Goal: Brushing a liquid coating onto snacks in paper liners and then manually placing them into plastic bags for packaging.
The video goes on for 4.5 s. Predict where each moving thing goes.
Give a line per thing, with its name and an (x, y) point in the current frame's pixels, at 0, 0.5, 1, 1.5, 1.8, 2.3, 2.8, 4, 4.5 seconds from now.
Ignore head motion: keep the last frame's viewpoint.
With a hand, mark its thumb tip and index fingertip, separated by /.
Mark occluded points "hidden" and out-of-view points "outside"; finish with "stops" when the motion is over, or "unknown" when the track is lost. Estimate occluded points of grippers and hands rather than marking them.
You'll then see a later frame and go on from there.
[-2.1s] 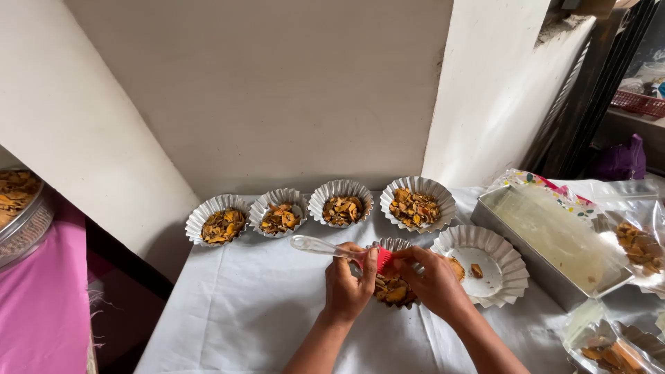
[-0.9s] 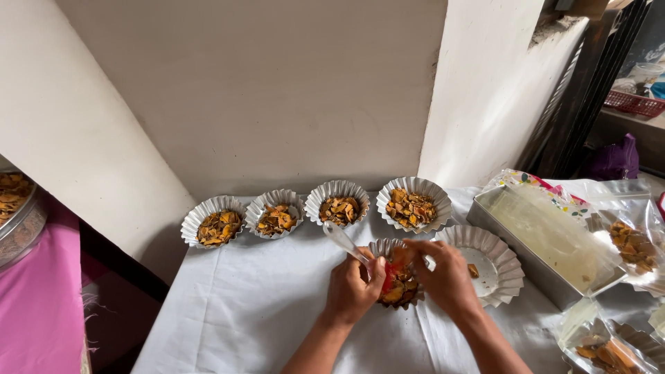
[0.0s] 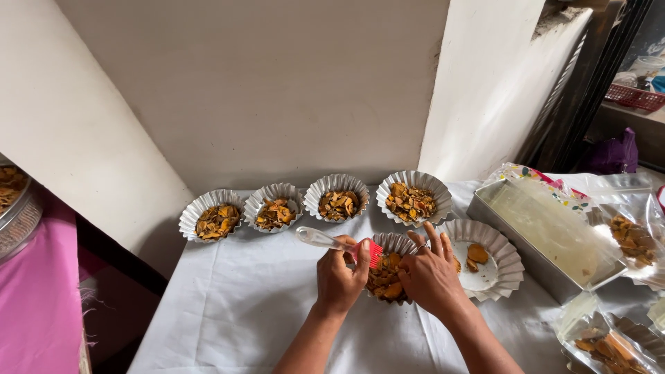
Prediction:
red silicone brush with clear handle: (341, 245) (337, 246) (333, 246) (338, 244) (337, 244) (326, 268) (356, 262) (335, 254) (336, 252)
left hand: (367, 246)/(357, 247) (366, 246)/(355, 248) (365, 247)/(353, 248) (366, 246)/(356, 246) (367, 244)/(356, 246) (363, 256)/(351, 257) (383, 258)/(372, 254) (369, 253)/(360, 251) (367, 248)/(356, 248)
right hand: (404, 272)/(403, 275) (393, 257)/(392, 251) (400, 250)/(397, 246) (411, 263)/(420, 256) (387, 295)/(400, 287) (401, 255)/(398, 252) (406, 255)/(398, 247) (406, 253)/(406, 254) (469, 251)/(489, 266)

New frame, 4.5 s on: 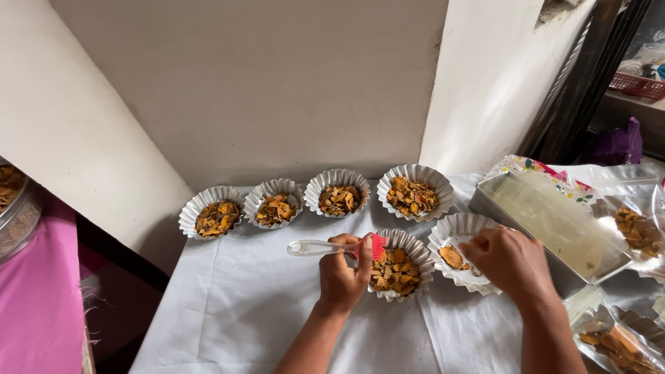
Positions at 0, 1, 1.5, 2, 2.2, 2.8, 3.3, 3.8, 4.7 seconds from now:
red silicone brush with clear handle: (338, 248) (350, 248) (339, 250) (335, 252) (332, 266) (343, 247) (333, 243) (359, 248) (345, 244)
left hand: (369, 244)/(358, 244) (376, 249)/(370, 251) (372, 245)/(361, 244) (369, 246)/(357, 244) (370, 255)/(355, 254) (375, 244)/(365, 244) (365, 237)/(356, 237) (382, 249)/(376, 253) (376, 240)/(364, 241)
right hand: (472, 246)/(493, 261) (410, 241)/(402, 240) (418, 261)/(419, 269) (402, 255)/(402, 263) (406, 241)/(401, 245) (473, 239)/(480, 258) (392, 253)/(396, 260) (405, 251)/(401, 249) (393, 269)/(406, 268)

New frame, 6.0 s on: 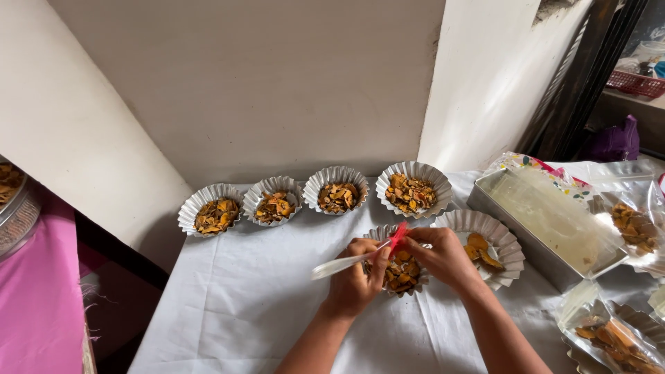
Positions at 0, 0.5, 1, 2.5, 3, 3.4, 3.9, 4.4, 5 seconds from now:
red silicone brush with clear handle: (361, 257) (354, 247) (351, 244) (364, 252) (353, 251) (350, 251) (327, 243) (345, 256) (343, 247)
left hand: (386, 253)/(377, 246) (378, 243)/(372, 246) (379, 239)/(370, 243) (384, 252)/(378, 257) (376, 247)/(370, 243) (373, 242)/(367, 232) (359, 236)/(349, 231) (376, 250)/(369, 242) (372, 241)/(366, 240)
right hand: (400, 240)/(396, 241) (451, 225)/(472, 242) (407, 263)/(406, 249) (410, 233)/(408, 225) (428, 243)/(426, 236) (401, 273)/(402, 272) (398, 248)/(400, 241) (402, 244)/(394, 235) (464, 238)/(462, 225)

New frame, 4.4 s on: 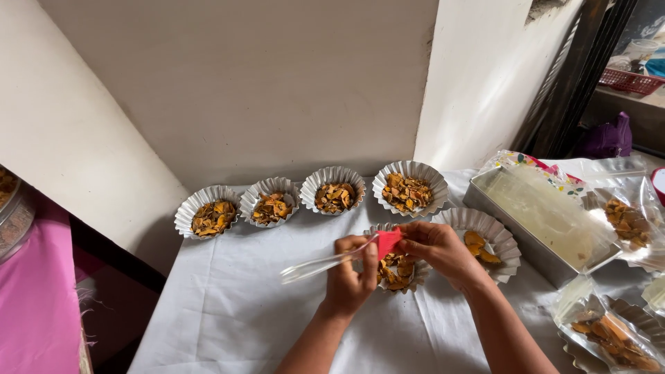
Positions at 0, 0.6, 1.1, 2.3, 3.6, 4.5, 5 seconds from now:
red silicone brush with clear handle: (343, 257) (340, 247) (338, 247) (342, 247) (332, 239) (325, 242) (348, 244)
left hand: (373, 250)/(366, 242) (369, 241)/(363, 240) (366, 240)/(360, 238) (370, 240)/(364, 240) (361, 236)/(354, 237) (356, 234)/(348, 234) (371, 239)/(366, 240)
right hand: (399, 244)/(391, 235) (461, 236)/(459, 224) (409, 263)/(406, 257) (411, 260)/(418, 259) (462, 236)/(469, 240) (403, 250)/(401, 247) (412, 235)/(410, 230)

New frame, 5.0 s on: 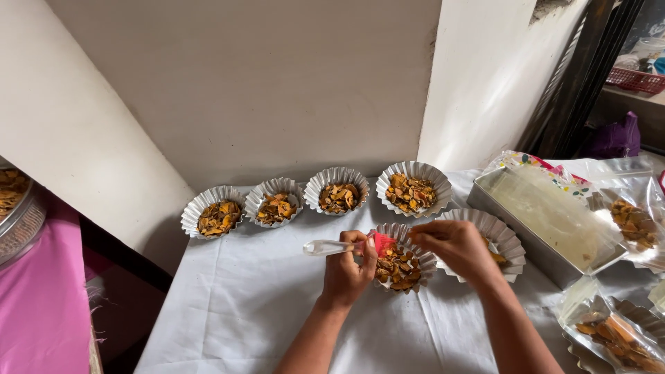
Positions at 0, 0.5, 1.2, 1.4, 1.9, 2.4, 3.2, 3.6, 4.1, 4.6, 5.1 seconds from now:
red silicone brush with clear handle: (349, 246) (335, 247) (325, 245) (329, 248) (342, 248) (330, 252) (334, 251) (335, 248) (325, 252) (338, 262) (342, 252)
left hand: (372, 241)/(367, 241) (363, 236)/(357, 234) (355, 235)/(348, 233) (358, 241)/(351, 240) (368, 239)/(360, 240) (360, 240)/(353, 236) (363, 237)/(357, 236) (364, 235)/(357, 235) (357, 242)/(350, 243) (371, 253)/(363, 245) (370, 244)/(363, 239)
right hand: (413, 237)/(412, 232) (414, 260)/(409, 259) (399, 253)/(397, 248) (395, 243)/(394, 243) (390, 257)/(389, 252) (423, 246)/(417, 240) (411, 249)/(405, 243) (390, 260)/(395, 262) (399, 241)/(397, 241) (401, 237)/(398, 237) (473, 253)/(472, 249)

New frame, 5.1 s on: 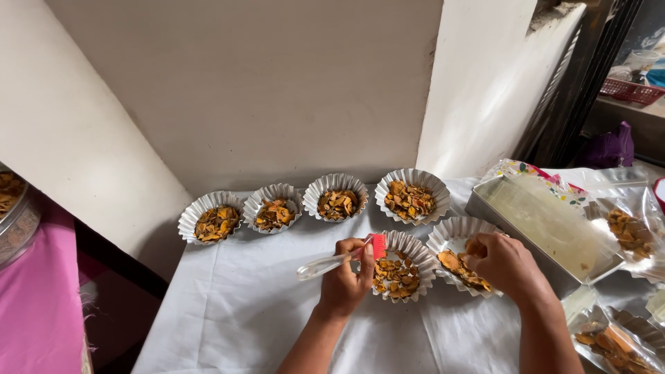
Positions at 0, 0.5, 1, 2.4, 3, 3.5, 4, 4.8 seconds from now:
red silicone brush with clear handle: (342, 259) (342, 258) (328, 254) (325, 252) (331, 253) (336, 254) (347, 257) (348, 251)
left hand: (370, 251)/(364, 246) (368, 249)/(362, 245) (358, 248)/(351, 244) (354, 243)/(347, 243) (357, 245)/(350, 244) (365, 252)/(358, 252) (375, 258)/(370, 255) (371, 252)/(367, 253)
right hand: (473, 260)/(472, 256) (399, 274)/(405, 277) (400, 259)/(395, 253) (397, 264)/(393, 252) (396, 267)/(392, 269) (397, 237)/(400, 239) (404, 230)/(407, 232) (438, 234)/(438, 235)

